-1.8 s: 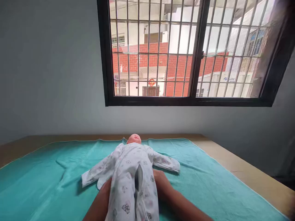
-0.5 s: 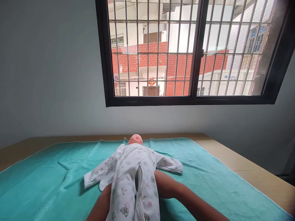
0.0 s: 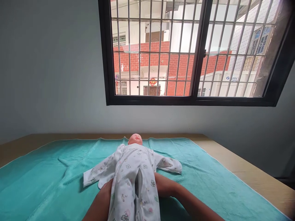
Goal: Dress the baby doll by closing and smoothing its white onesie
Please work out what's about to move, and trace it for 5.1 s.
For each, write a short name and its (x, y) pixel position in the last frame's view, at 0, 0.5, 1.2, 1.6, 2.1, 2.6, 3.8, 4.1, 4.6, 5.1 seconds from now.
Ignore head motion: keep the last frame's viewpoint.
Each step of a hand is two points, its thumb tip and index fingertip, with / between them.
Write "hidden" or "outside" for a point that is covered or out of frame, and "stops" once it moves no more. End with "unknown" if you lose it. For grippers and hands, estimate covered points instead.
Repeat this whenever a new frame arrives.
white printed baby onesie top: (134, 158) (134, 159) (134, 161) (132, 159) (134, 160) (134, 160) (134, 164) (135, 163) (129, 163) (128, 165)
left hand: (117, 183)/(122, 178) (117, 188)/(121, 181) (116, 195)/(116, 200) (109, 200)/(118, 196) (94, 187)/(103, 182) unknown
right hand: (143, 194)/(136, 183) (143, 194)/(136, 184) (143, 193)/(138, 186) (154, 189)/(152, 188) (165, 192)/(157, 195) (156, 188)/(164, 186) (150, 159)/(153, 162) (153, 162)/(155, 165) (148, 146)/(146, 151) (134, 149)/(139, 158)

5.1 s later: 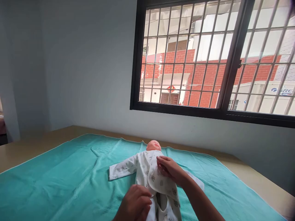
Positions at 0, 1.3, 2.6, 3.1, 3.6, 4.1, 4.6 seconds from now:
left hand: (150, 206)/(152, 205) (153, 150)/(152, 152) (153, 152)/(153, 151) (153, 151)/(154, 150) (154, 150)/(154, 149) (154, 151)/(155, 150) (153, 148)/(154, 149)
right hand: (158, 156)/(162, 165) (152, 154)/(155, 159) (158, 153)/(158, 152) (153, 149)/(152, 148) (154, 151)/(154, 149) (155, 150)/(155, 149) (152, 152)/(152, 150)

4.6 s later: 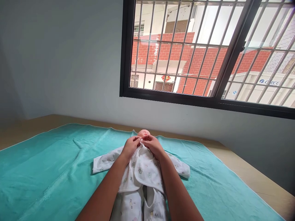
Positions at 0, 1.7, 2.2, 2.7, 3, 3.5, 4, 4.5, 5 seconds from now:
left hand: (142, 138)/(143, 139) (142, 141)/(134, 142) unknown
right hand: (141, 142)/(142, 140) (141, 141)/(143, 142) (140, 142)/(142, 144) (141, 141)/(143, 144) (140, 138)/(145, 145) (144, 146)/(147, 149) (144, 142)/(145, 146) (144, 143)/(144, 148) (145, 148)/(144, 148)

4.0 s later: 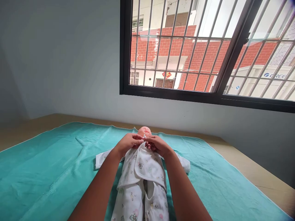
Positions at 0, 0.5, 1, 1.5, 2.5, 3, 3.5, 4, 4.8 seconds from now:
left hand: (145, 142)/(146, 141) (146, 142)/(145, 141) (146, 144)/(144, 142) (143, 145)/(141, 142) (143, 144)/(140, 142) (143, 144)/(141, 143) (145, 142)/(142, 143) (143, 140)/(139, 139) (143, 144)/(141, 138)
right hand: (144, 139)/(145, 143) (145, 139)/(144, 144) (145, 144)/(145, 144) (144, 144)/(144, 143) (144, 143)/(144, 143) (144, 145)/(144, 142) (141, 144)/(143, 143) (142, 143)/(143, 142) (143, 141)/(144, 142)

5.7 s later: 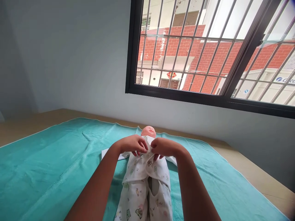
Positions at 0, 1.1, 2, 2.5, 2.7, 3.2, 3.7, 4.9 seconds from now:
left hand: (147, 153)/(148, 153) (150, 147)/(148, 146) (149, 146)/(149, 146) (148, 150)/(147, 145) (150, 146)/(147, 142) (140, 163)/(140, 164) (132, 182)/(134, 179) (133, 191)/(139, 183)
right hand: (156, 154)/(156, 156) (149, 148)/(152, 149) (147, 152)/(145, 151) (144, 152)/(146, 151) (147, 148)/(149, 148) (157, 172)/(155, 171) (167, 187)/(163, 185) (170, 195)/(165, 192)

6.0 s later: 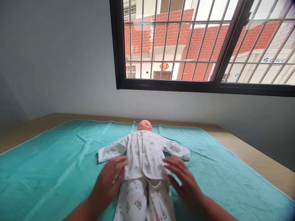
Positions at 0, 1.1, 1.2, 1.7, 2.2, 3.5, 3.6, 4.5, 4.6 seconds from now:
right hand: (170, 175)/(164, 168) (193, 152)/(189, 147) (192, 152)/(189, 148) (193, 151)/(191, 145) (146, 127)/(148, 135) (143, 128)/(144, 131) (144, 128)/(145, 131) (145, 132)/(144, 130) (144, 130)/(144, 130)

